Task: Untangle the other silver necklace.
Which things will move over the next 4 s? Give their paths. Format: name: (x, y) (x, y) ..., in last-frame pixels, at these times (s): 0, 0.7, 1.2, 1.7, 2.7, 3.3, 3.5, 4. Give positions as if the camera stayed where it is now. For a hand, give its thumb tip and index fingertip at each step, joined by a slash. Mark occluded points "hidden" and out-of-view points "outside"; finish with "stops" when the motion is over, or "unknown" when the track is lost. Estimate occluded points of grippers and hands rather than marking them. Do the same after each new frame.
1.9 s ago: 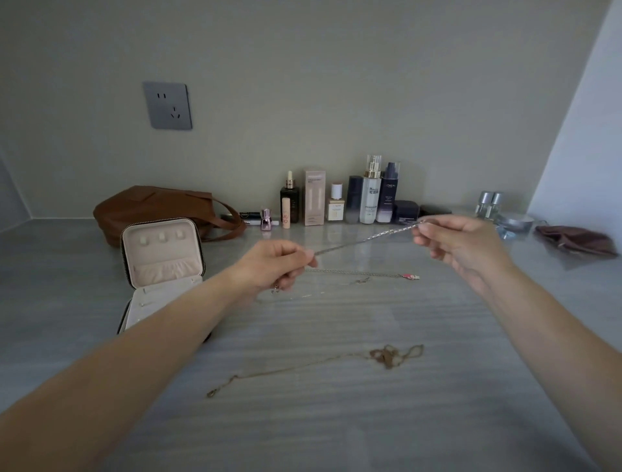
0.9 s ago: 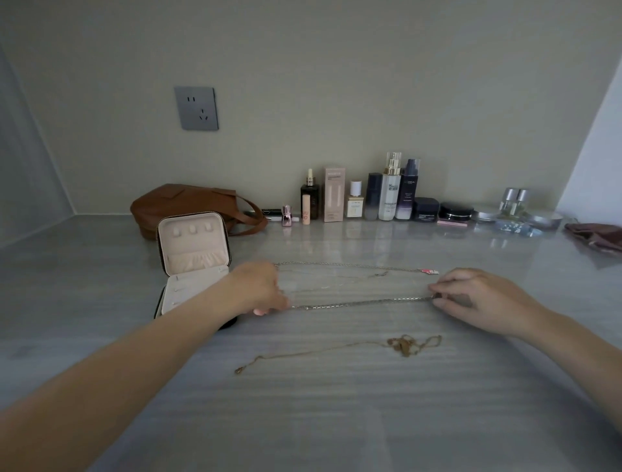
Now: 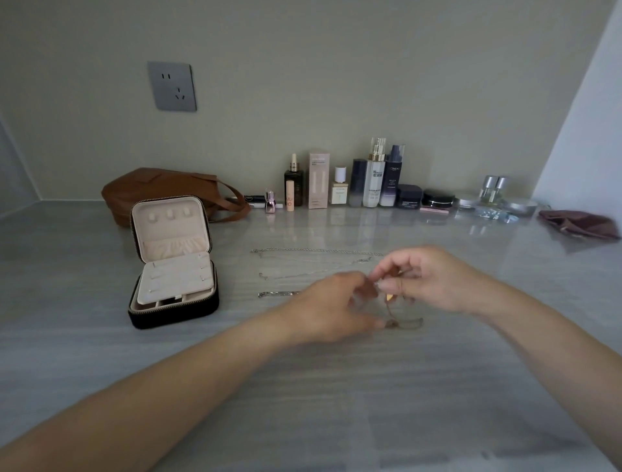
gold necklace with dark pendant: (391, 307) (361, 252) (380, 238) (361, 268) (345, 311) (347, 312) (351, 311) (349, 272)
left hand: (384, 317)/(378, 290) (346, 255)/(351, 272) (320, 257)/(325, 273) (292, 274)/(294, 288) (271, 307)/(274, 322) (278, 301)/(272, 319) (277, 301)/(271, 319) (281, 300)/(279, 317)
right hand: (376, 289)/(369, 282) (439, 201)/(435, 188) (455, 205)/(449, 194) (428, 252)/(420, 260) (403, 297)/(406, 295) (413, 281)/(411, 284) (417, 265)/(414, 263) (414, 224)/(412, 228)

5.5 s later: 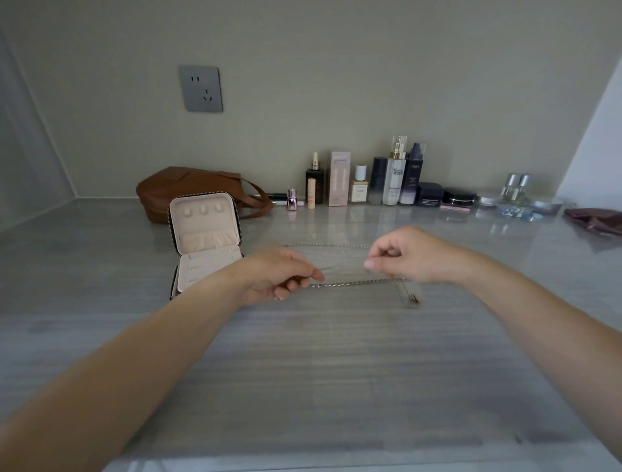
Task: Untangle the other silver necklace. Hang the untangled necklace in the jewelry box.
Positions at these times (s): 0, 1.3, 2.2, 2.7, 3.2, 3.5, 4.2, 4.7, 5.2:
gold necklace with dark pendant: (379, 274) (256, 223) (205, 224) (211, 227) (214, 229) (212, 227) (216, 221) (219, 213) (224, 215)
left hand: (311, 274)/(321, 282) (251, 217)/(257, 227) (212, 206)/(213, 218) (218, 206)/(220, 217) (215, 212)/(220, 224) (214, 215)/(214, 220) (212, 207)/(202, 213) (207, 203)/(202, 212) (214, 215)/(202, 216)
right hand: (360, 265)/(365, 270) (257, 170)/(263, 175) (214, 202)/(207, 205) (208, 204)/(211, 219) (211, 213)/(214, 219) (219, 209)/(221, 212) (222, 199)/(222, 203) (223, 198)/(232, 208) (229, 201)/(236, 208)

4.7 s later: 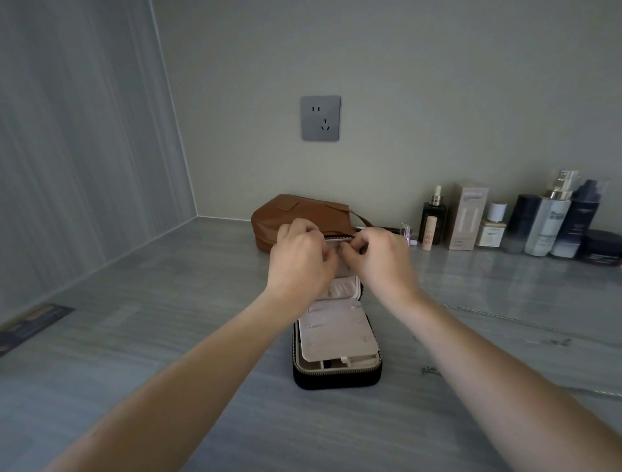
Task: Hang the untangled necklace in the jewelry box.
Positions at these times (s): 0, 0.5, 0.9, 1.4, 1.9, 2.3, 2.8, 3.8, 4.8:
gold necklace with dark pendant: (337, 259) (343, 261) (340, 270) (339, 273) (338, 276) (342, 278) (345, 278) (346, 281) (350, 281)
left hand: (328, 248)/(321, 257) (333, 261)/(322, 263) (329, 265)/(317, 269) (333, 263)/(318, 271) (324, 245)/(317, 269) (305, 239)/(304, 264) (334, 279)/(329, 277) (334, 283)/(331, 286) (350, 270)/(344, 272)
right hand: (344, 243)/(352, 254) (350, 247)/(357, 255) (350, 258)/(359, 263) (350, 272)/(363, 277) (339, 278)/(360, 275) (355, 259)/(371, 256) (358, 260)/(371, 259) stops

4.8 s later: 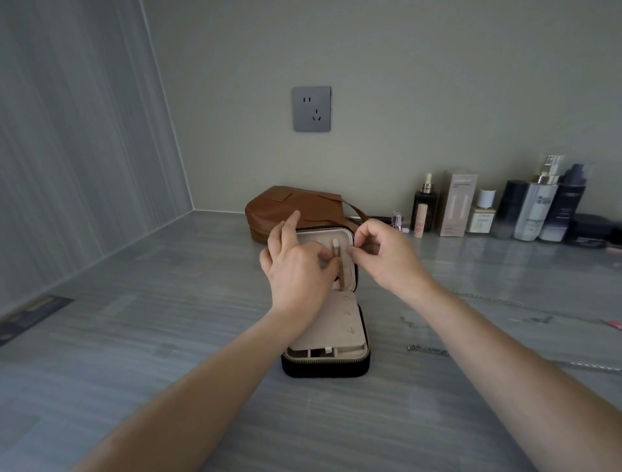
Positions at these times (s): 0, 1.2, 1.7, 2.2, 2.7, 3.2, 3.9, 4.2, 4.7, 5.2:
thick silver chain with round pendant: (432, 350) (432, 350) (432, 350) (432, 350) (432, 350) (432, 350) (523, 365) (522, 359) (544, 311) (558, 274)
left hand: (339, 255)/(334, 258) (293, 260)/(285, 242) (287, 262)/(285, 248) (294, 263)/(292, 247) (297, 263)/(295, 248) (286, 257)/(285, 252) (455, 291)/(467, 299) (505, 324)/(500, 340) (495, 294)/(498, 311) (511, 242)/(519, 261)
right hand: (347, 249)/(356, 247) (352, 245)/(369, 244) (348, 240)/(363, 245) (341, 280)/(366, 243) (339, 265)/(364, 240) (468, 266)/(478, 267) (519, 362)/(528, 360) (511, 334)/(521, 348) (538, 307)/(545, 314) (525, 280)/(508, 285)

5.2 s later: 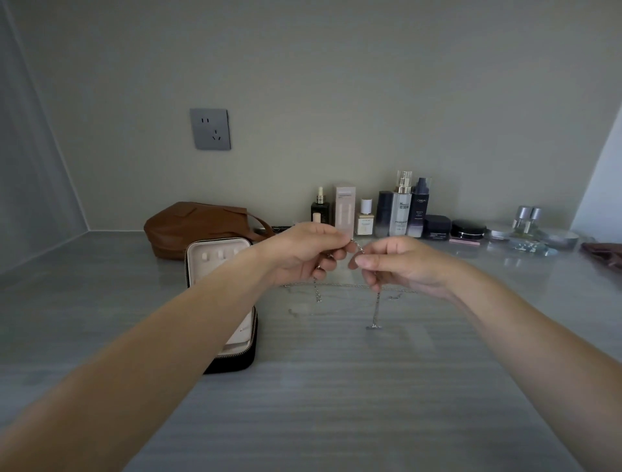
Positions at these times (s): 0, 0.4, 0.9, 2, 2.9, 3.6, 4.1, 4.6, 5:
thick silver chain with round pendant: (360, 255) (326, 249) (273, 240) (218, 276) (224, 265) (218, 269) (220, 266) (222, 276) (221, 273)
black jewelry box with pink lining: (222, 302) (222, 302) (222, 302) (222, 302) (225, 306) (225, 319) (228, 324) stops
left hand: (351, 237)/(353, 251) (315, 228)/(324, 234) (269, 240)/(284, 240) (224, 266)/(217, 279) (217, 255)/(216, 257) (211, 262)/(205, 265) (213, 264)/(202, 270) (214, 276)/(209, 269) (216, 268)/(205, 278)
right hand: (356, 264)/(351, 270) (313, 215)/(321, 219) (252, 192)/(256, 193) (216, 284)/(214, 265) (226, 254)/(229, 257) (222, 254)/(236, 260) (225, 258)/(240, 265) (230, 275)/(240, 275) (223, 264)/(237, 275)

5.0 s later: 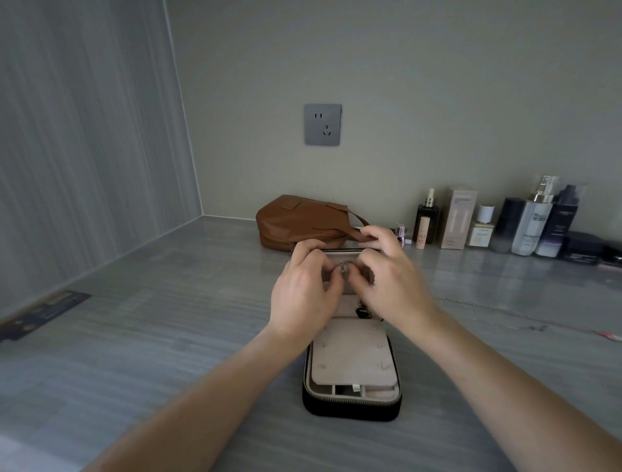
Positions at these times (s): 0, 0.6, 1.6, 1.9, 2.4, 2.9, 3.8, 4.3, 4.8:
thick silver chain with round pendant: (345, 272) (347, 286) (348, 290) stops
thin silver necklace with pink pendant: (501, 311) (501, 311) (501, 311) (501, 311) (501, 311) (501, 311) (569, 286) outside (563, 331)
left hand: (340, 267)/(329, 275) (340, 274)/(324, 286) (353, 311)/(336, 302) (328, 291)/(334, 285) (342, 303)/(339, 274) (347, 311)/(353, 272) (474, 244)/(490, 244) (517, 221)/(522, 248) (491, 238)/(497, 253)
right hand: (349, 264)/(359, 277) (348, 267)/(365, 283) (360, 279)/(365, 294) (361, 274)/(364, 290) (444, 264)/(447, 283) (550, 308)/(552, 313) (526, 260)/(535, 263) (549, 253)/(539, 254) (542, 290)/(532, 300)

